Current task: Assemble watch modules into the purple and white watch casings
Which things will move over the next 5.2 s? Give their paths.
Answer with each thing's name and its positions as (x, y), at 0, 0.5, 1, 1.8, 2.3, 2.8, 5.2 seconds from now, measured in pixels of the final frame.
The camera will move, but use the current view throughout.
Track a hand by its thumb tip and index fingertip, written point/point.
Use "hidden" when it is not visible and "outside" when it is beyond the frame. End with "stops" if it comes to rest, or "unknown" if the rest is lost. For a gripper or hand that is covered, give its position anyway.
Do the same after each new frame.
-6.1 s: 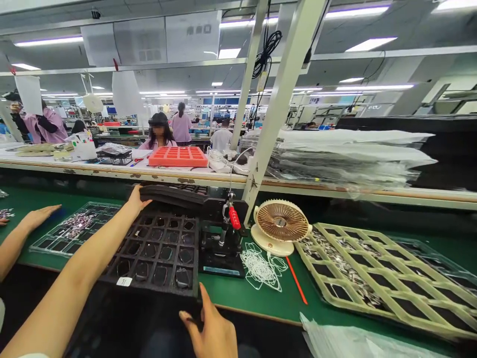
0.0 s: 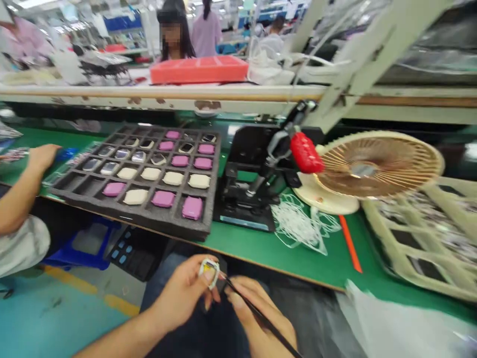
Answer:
black tweezers: (261, 316) (251, 330) (253, 339) (252, 334) (271, 321) (288, 309) hidden
white watch casing with module: (209, 272) (208, 276) (209, 277) (211, 273) (209, 282) (199, 267) hidden
left hand: (218, 271)/(220, 266) (217, 272)/(219, 265) (220, 274)/(223, 266) (221, 274)/(221, 260) (218, 279)/(229, 274) (204, 262)/(209, 258) unknown
right hand: (233, 299)/(228, 292) (222, 294)/(218, 288) stops

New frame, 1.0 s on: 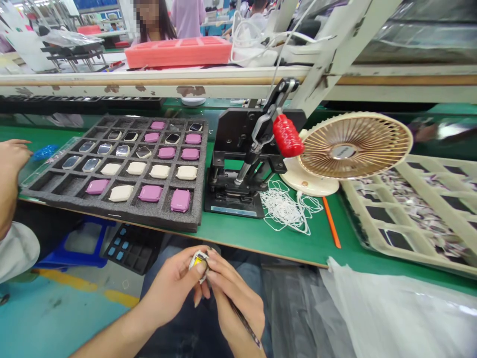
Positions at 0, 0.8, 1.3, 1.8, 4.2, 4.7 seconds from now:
black tweezers: (240, 315) (239, 311) (256, 297) (272, 284) hidden (301, 328)
white watch casing with module: (198, 264) (200, 260) (199, 268) (189, 255) hidden (241, 306)
left hand: (208, 260)/(212, 251) (209, 260)/(211, 246) (206, 265)/(218, 258) (192, 250)/(198, 245) unknown

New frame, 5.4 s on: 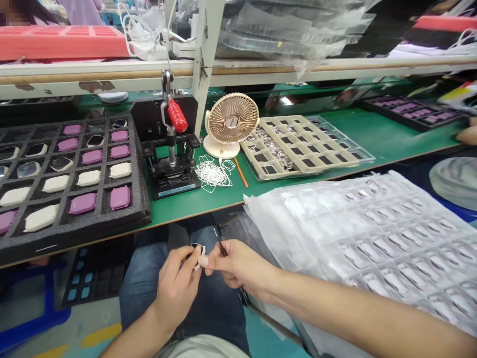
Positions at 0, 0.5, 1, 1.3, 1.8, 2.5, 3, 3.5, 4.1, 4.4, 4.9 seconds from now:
black tweezers: (221, 245) (219, 248) (217, 250) (227, 264) outside (322, 337) (321, 337) (328, 342) (338, 340) (343, 339) outside
white watch casing with module: (199, 256) (198, 254) (197, 260) (206, 275) (246, 279) hidden hidden hidden hidden hidden (262, 286)
stack of clear casing trays with white sheets: (373, 247) (373, 247) (373, 247) (373, 247) (373, 247) (372, 251) (363, 245) (355, 242) (351, 237) (349, 241) (343, 252)
left hand: (194, 261)/(202, 248) (193, 259)/(202, 247) (195, 260)/(203, 250) (205, 276)/(215, 267) (253, 278)/(250, 275) (284, 289)/(288, 280) (284, 288)/(290, 277) (282, 280)/(286, 270) (286, 275)/(291, 269) (278, 283)/(283, 276) (264, 282)/(261, 280)
right hand: (198, 259)/(214, 263) (199, 259)/(213, 266) (197, 261)/(207, 265) (208, 280)/(211, 271) outside (318, 341)/(322, 345) (314, 339)/(318, 341) (321, 342)/(325, 344) outside (338, 341)/(341, 340) (327, 330)/(333, 332)

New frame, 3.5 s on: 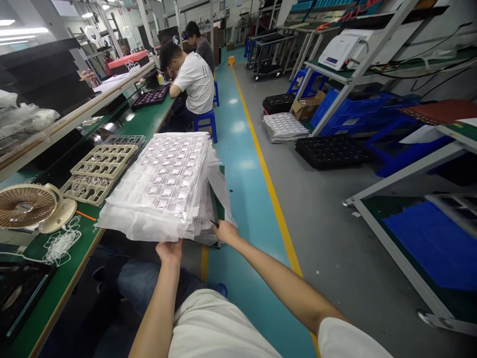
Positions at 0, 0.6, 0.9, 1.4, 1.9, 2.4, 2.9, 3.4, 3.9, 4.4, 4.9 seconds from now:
black tweezers: (215, 225) (213, 220) (211, 217) (216, 217) (221, 217) (122, 291) (99, 296) (92, 296) (83, 313) (81, 327) (84, 314)
white watch casing with module: hidden hidden hidden (162, 253) (139, 277) (99, 329) (77, 332) (66, 332) (59, 339) (59, 337) (60, 330)
white watch back cover: hidden hidden hidden hidden (212, 216) (111, 315) (84, 314) (76, 312) (61, 329) (60, 334) (61, 327)
stack of clear casing trays with white sheets: (164, 184) (161, 184) (165, 185) (172, 190) stops
left hand: (169, 235)/(167, 227) (164, 232)/(164, 225) (168, 239)/(167, 232) (161, 250)/(160, 250) (139, 274)/(145, 270) (104, 321)/(116, 320) (72, 329)/(87, 319) (56, 338)/(67, 319) (61, 345)/(54, 336) (59, 342)/(52, 339) (46, 335)/(52, 330)
right hand: (213, 229)/(217, 226) (225, 222)/(229, 218) (210, 221)/(213, 218) (209, 222)/(212, 218) (215, 223)/(217, 226) (107, 306)/(114, 310) (88, 316)/(86, 306) (80, 316)/(76, 309) (68, 334)/(57, 335) (75, 335)/(49, 341) (72, 332)/(64, 323)

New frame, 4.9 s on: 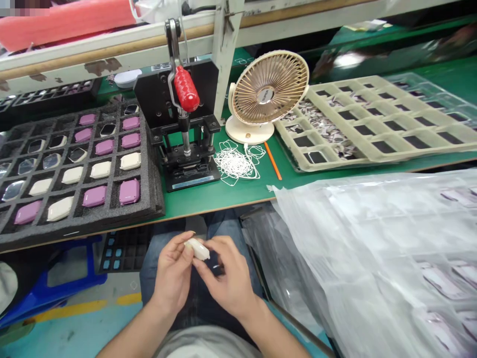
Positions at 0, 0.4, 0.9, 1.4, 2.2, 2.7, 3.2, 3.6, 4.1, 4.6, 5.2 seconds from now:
black tweezers: (218, 268) (216, 282) (225, 274) (252, 182) (193, 170) (223, 174) (69, 163) hidden hidden hidden (235, 205)
white watch casing with module: (197, 249) (198, 258) (205, 260) (203, 208) (192, 206) (190, 175) (187, 171) (185, 169) (182, 166) hidden hidden
white watch back cover: (198, 248) (199, 257) (205, 259) (203, 207) (192, 205) (190, 173) (187, 170) (184, 167) (181, 164) hidden hidden
red-handled press lever: (186, 89) (186, 89) (186, 89) (186, 89) (186, 89) (186, 89) (186, 89) (186, 89) outside (157, 29) (187, 93)
closed white watch casing: hidden hidden hidden hidden hidden (216, 166) (61, 168) outside outside stops
white watch casing with module: (13, 191) (13, 191) (13, 191) (13, 191) (13, 191) (13, 191) (13, 191) (13, 191) (13, 191) (13, 191) outside
left hand: (194, 246)/(191, 235) (194, 256)/(190, 245) (194, 256)/(209, 255) (193, 213)/(209, 203) (186, 209)/(193, 199) (185, 186)/(195, 171) (201, 179)/(195, 161) (197, 179)/(191, 161) (192, 185)/(189, 169) (174, 255)/(192, 247) (32, 182)/(26, 182)
right hand: (198, 260)/(201, 245) (201, 264)/(202, 271) (210, 246)/(211, 269) (217, 173)/(213, 170) (194, 169)/(184, 162) (219, 172)/(212, 156) (53, 183)/(56, 166) outside outside unknown

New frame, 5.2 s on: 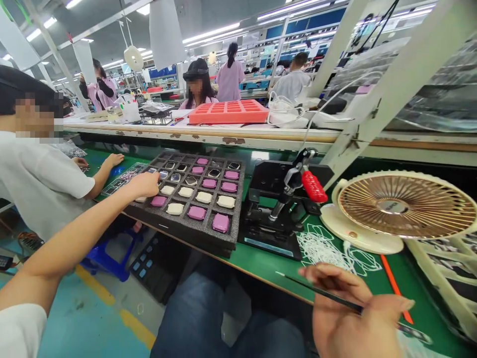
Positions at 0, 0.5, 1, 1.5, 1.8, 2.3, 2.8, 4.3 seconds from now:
black tweezers: (343, 302) (313, 318) outside (274, 350) (270, 354) outside (400, 302) hidden
white watch casing with module: (151, 187) (147, 190) (223, 291) (224, 288) (227, 290) (237, 290) (248, 313) hidden
thin white gasket ring: hidden hidden hidden hidden hidden (261, 296) (371, 261) hidden
left hand: (163, 183)/(160, 182) (148, 188)/(153, 182) (230, 288)/(231, 277) (229, 290)/(230, 273) (235, 291)/(235, 270) (237, 284)/(237, 274) (251, 308)/(256, 306) (259, 298)/(258, 301)
right hand: (397, 287)/(325, 273) (291, 305)/(291, 295) (238, 316)/(238, 305) (242, 315)/(238, 301) (243, 320)/(239, 310) (287, 324)/(292, 319) (362, 264)/(355, 264) (463, 266)/outside

